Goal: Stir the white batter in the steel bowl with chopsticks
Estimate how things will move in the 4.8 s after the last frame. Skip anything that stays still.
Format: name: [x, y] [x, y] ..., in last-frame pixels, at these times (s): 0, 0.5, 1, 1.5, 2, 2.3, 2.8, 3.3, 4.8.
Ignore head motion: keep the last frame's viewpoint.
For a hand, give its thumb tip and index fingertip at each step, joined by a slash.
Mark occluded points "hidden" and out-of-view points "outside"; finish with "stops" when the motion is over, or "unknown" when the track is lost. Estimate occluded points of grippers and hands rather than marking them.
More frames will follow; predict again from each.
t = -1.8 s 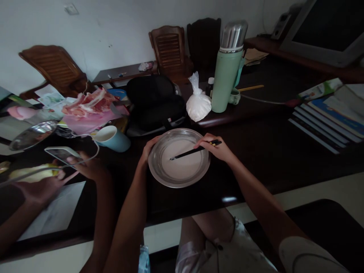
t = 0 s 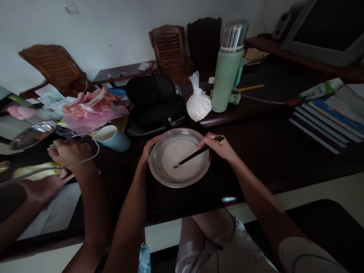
pair of black chopsticks: [198, 152] [207, 147] [205, 141] [197, 147] [198, 152] [204, 142] [196, 149] [199, 153] [196, 152]
right hand: [205, 138]/[200, 147] [212, 130]/[206, 140] [211, 131]/[205, 138] [201, 140]/[197, 145] [203, 139]/[198, 147] [208, 132]/[203, 140] [201, 141]/[196, 146] [204, 138]/[199, 147] [201, 141]/[196, 148]

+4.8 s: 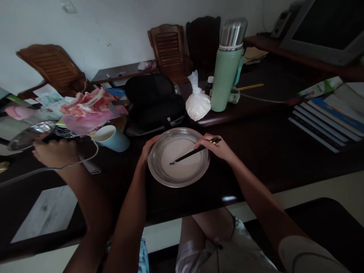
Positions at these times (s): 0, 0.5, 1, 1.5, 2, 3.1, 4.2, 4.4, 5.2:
pair of black chopsticks: [195, 152] [205, 148] [203, 143] [195, 150] [203, 150] [197, 147] [200, 152] [195, 152] [198, 148]
right hand: [201, 140]/[196, 147] [210, 131]/[204, 142] [208, 132]/[203, 139] [201, 139]/[196, 146] [208, 133]/[202, 143] [203, 137]/[198, 143] [205, 135]/[200, 145] [201, 140]/[196, 148] [203, 137]/[199, 144]

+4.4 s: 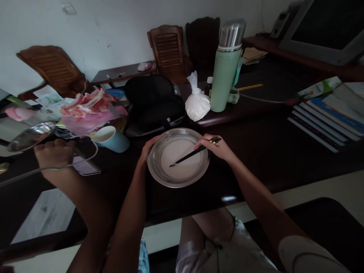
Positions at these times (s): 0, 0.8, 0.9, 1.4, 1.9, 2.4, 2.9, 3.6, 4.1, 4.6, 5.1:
pair of black chopsticks: [195, 152] [197, 148] [202, 146] [195, 149] [197, 153] [206, 148] [202, 145] [202, 144] [195, 151] [200, 153] [207, 146]
right hand: [200, 141]/[196, 148] [203, 137]/[199, 144] [206, 133]/[202, 142] [201, 140]/[196, 146] [201, 139]/[197, 148] [210, 131]/[205, 142] [207, 134]/[202, 141] [207, 133]/[202, 141] [200, 141]/[196, 147] [204, 137]/[200, 147] [211, 130]/[206, 141]

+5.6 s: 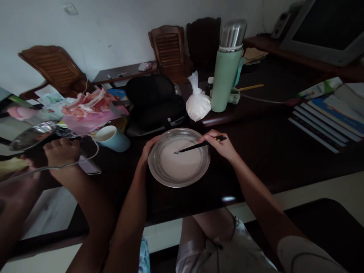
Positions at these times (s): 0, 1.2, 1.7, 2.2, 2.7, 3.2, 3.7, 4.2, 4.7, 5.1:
pair of black chopsticks: [200, 145] [196, 150] [198, 153] [208, 148] [209, 145] [204, 143] [198, 147] [198, 152] [205, 150] [206, 142]
right hand: [205, 136]/[200, 143] [201, 140]/[197, 147] [204, 139]/[199, 147] [212, 130]/[207, 140] [215, 128]/[210, 138] [209, 134]/[203, 141] [203, 139]/[199, 144] [204, 138]/[199, 146] [209, 133]/[205, 143] [211, 130]/[207, 137]

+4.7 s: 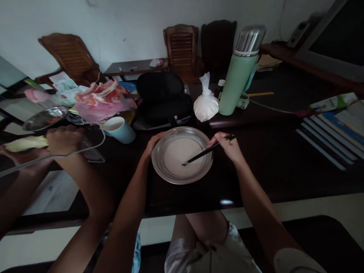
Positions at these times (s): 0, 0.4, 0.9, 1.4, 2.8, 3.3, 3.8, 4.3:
pair of black chopsticks: [209, 150] [211, 143] [202, 145] [200, 152] [203, 146] [199, 151] [205, 152] [212, 146]
right hand: [215, 134]/[209, 143] [217, 132]/[212, 139] [209, 137]/[204, 143] [207, 140]/[203, 147] [209, 137]/[204, 143] [207, 140]/[201, 147] [212, 135]/[206, 144] [219, 131]/[212, 140]

